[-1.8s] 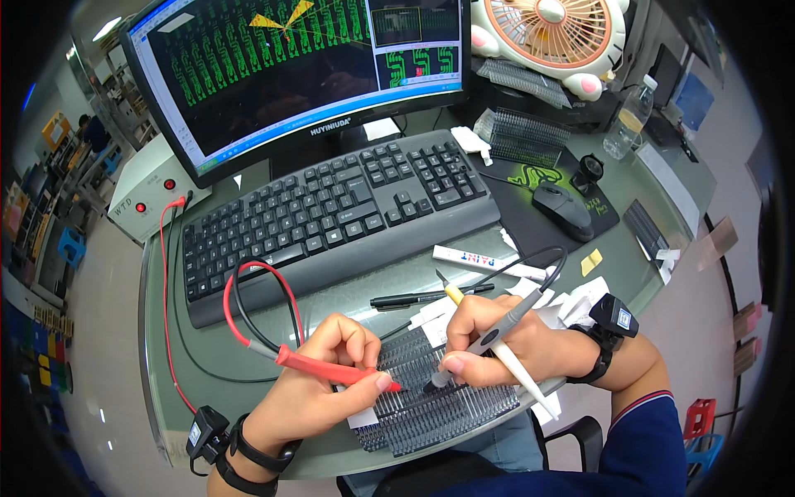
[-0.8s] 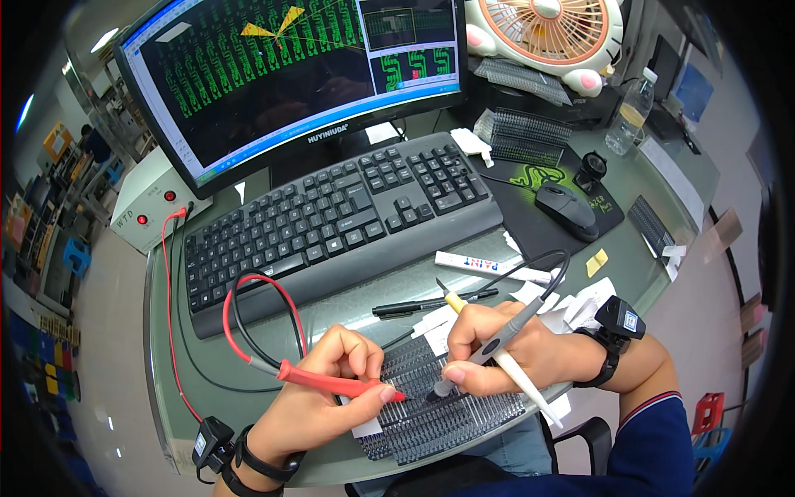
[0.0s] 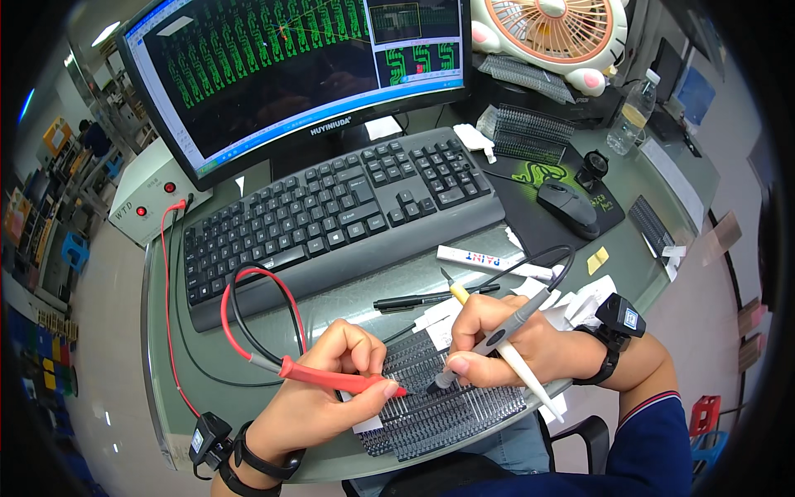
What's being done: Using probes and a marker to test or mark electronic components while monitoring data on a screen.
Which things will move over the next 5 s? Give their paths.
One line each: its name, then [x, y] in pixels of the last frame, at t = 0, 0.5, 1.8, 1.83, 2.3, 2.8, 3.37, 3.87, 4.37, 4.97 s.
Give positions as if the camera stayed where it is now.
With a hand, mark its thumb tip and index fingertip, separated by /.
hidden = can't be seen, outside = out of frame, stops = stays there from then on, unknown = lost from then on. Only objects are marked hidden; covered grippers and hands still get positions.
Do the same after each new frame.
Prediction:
gray test probe: [497, 337] [498, 337] [498, 341] [498, 342] [498, 342] [498, 341] [500, 344] [499, 345] [500, 342] [416, 314]
white and yellow craft knife: [503, 347] [504, 347] [504, 352] [504, 353] [504, 353] [504, 352] [503, 356] [503, 357] [504, 355] [442, 344]
left hand: [396, 388]/[357, 368] [396, 388]/[362, 368] [395, 385]/[359, 364] [395, 385]/[359, 364] [393, 385]/[356, 364] [395, 384]/[356, 363] [399, 389]/[362, 368] [395, 386]/[359, 360] [396, 385]/[360, 359] [390, 389]/[387, 333]
right hand: [449, 372]/[465, 350] [449, 373]/[468, 354] [446, 377]/[466, 355] [446, 377]/[466, 355] [449, 376]/[467, 357] [445, 378]/[465, 357] [447, 377]/[469, 358] [448, 379]/[469, 359] [445, 378]/[467, 357] [391, 361]/[396, 321]

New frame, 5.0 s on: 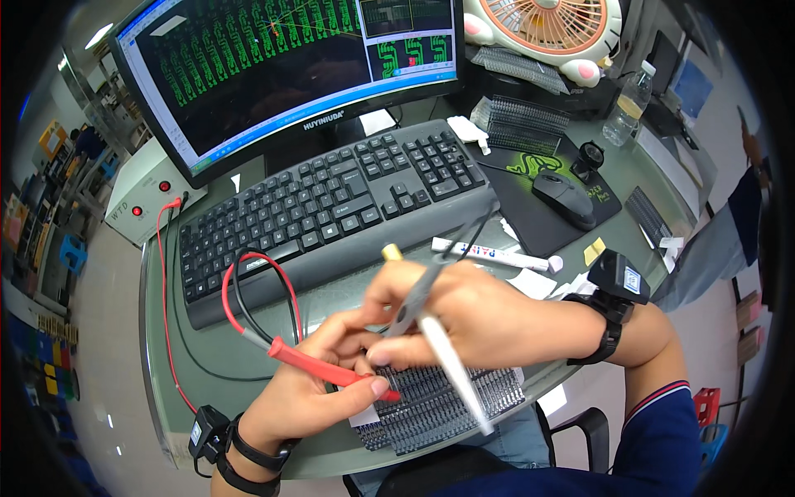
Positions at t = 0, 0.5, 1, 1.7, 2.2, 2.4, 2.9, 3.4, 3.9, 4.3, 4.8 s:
red test probe: [332, 372] [332, 365] [335, 369] [336, 367] [336, 367] [338, 367] [339, 368] [340, 369] [340, 364] [341, 357] [347, 350]
gray test probe: [410, 308] [301, 317] [303, 321] [304, 320] [303, 321] [308, 320] [309, 319] [310, 321] [311, 318] [315, 315] [326, 308]
white and yellow craft knife: [437, 338] [522, 370] [512, 366] [512, 366] [517, 374] [512, 422] [504, 428] [504, 429] [536, 390] [474, 228] [527, 337]
left hand: [385, 384]/[382, 328] [387, 374]/[360, 343] [391, 375]/[364, 351] [389, 373]/[364, 349] [391, 374]/[365, 349] [392, 375]/[367, 350] [393, 377]/[367, 349] [395, 377]/[370, 352] [394, 372]/[369, 349] [390, 370]/[364, 345] [393, 364]/[372, 344]
right hand: [386, 356]/[390, 315] [473, 406]/[440, 392] [457, 395]/[456, 379] [457, 395]/[460, 379] [454, 401]/[451, 386] [448, 416]/[458, 403] [443, 414]/[459, 402] [446, 414]/[459, 404] [454, 400]/[460, 375] [443, 202]/[436, 196] [491, 377]/[469, 312]

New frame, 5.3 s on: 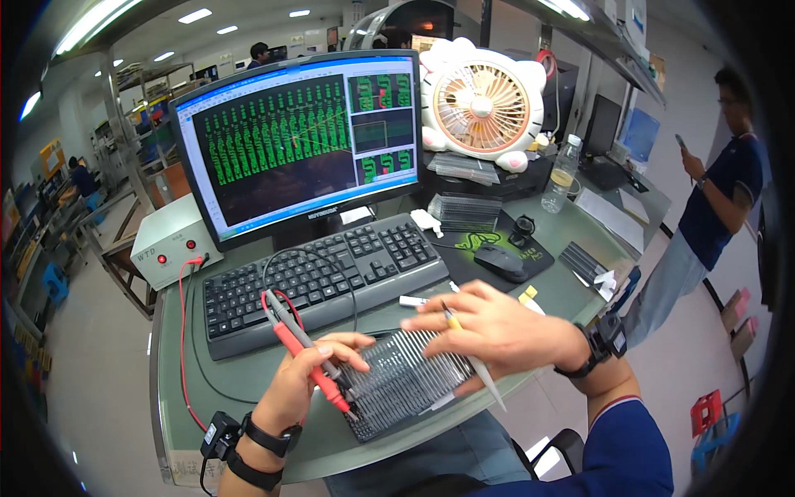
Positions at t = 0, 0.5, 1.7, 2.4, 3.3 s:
red test probe: [313, 369] [284, 352] [292, 352] [321, 360] [339, 373]
gray test probe: [306, 340] [281, 333] [293, 336] [311, 345] [320, 352]
white and yellow craft knife: [473, 357] [415, 352] [588, 271] [443, 261] [443, 270]
dark flexible circuit panel: [404, 376] [367, 317] [578, 260] stops
left hand: [324, 349]/[357, 362] [279, 332]/[320, 335] [291, 327]/[327, 341] [347, 355]/[349, 342] [366, 369]/[356, 356]
right hand: [462, 392]/[430, 348] [378, 389]/[325, 296] [576, 279]/[587, 259] [417, 250]/[416, 232] [423, 253]/[419, 244]

